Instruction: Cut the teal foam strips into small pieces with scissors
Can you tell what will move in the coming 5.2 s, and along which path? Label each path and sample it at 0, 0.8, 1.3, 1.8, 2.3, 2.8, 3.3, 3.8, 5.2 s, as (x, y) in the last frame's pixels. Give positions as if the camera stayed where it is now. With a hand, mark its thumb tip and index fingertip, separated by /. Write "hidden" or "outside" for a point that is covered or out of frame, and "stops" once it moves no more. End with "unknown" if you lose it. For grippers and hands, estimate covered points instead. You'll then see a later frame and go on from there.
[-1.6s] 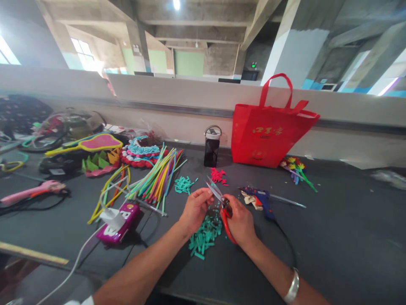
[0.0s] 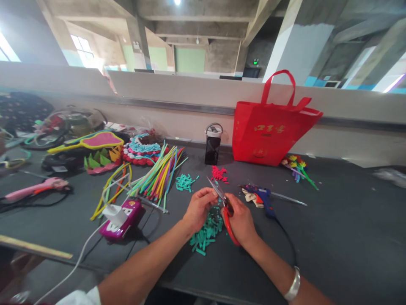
red-handled scissors: (225, 206) (225, 207) (240, 200) (248, 196) stops
left hand: (217, 195)/(217, 196) (219, 196)/(218, 197) (221, 202)/(220, 204) (221, 202)/(220, 203) (219, 200)/(219, 203) (218, 196)/(218, 198) (207, 195)/(206, 200) (199, 187)/(202, 182) (207, 221)/(210, 212)
right hand: (226, 209)/(222, 197) (226, 210)/(221, 199) (229, 201)/(230, 191) (234, 198)/(237, 188) (232, 198)/(236, 188) (231, 198)/(236, 189) (229, 201)/(232, 192) (232, 199)/(234, 191) (234, 199)/(235, 191)

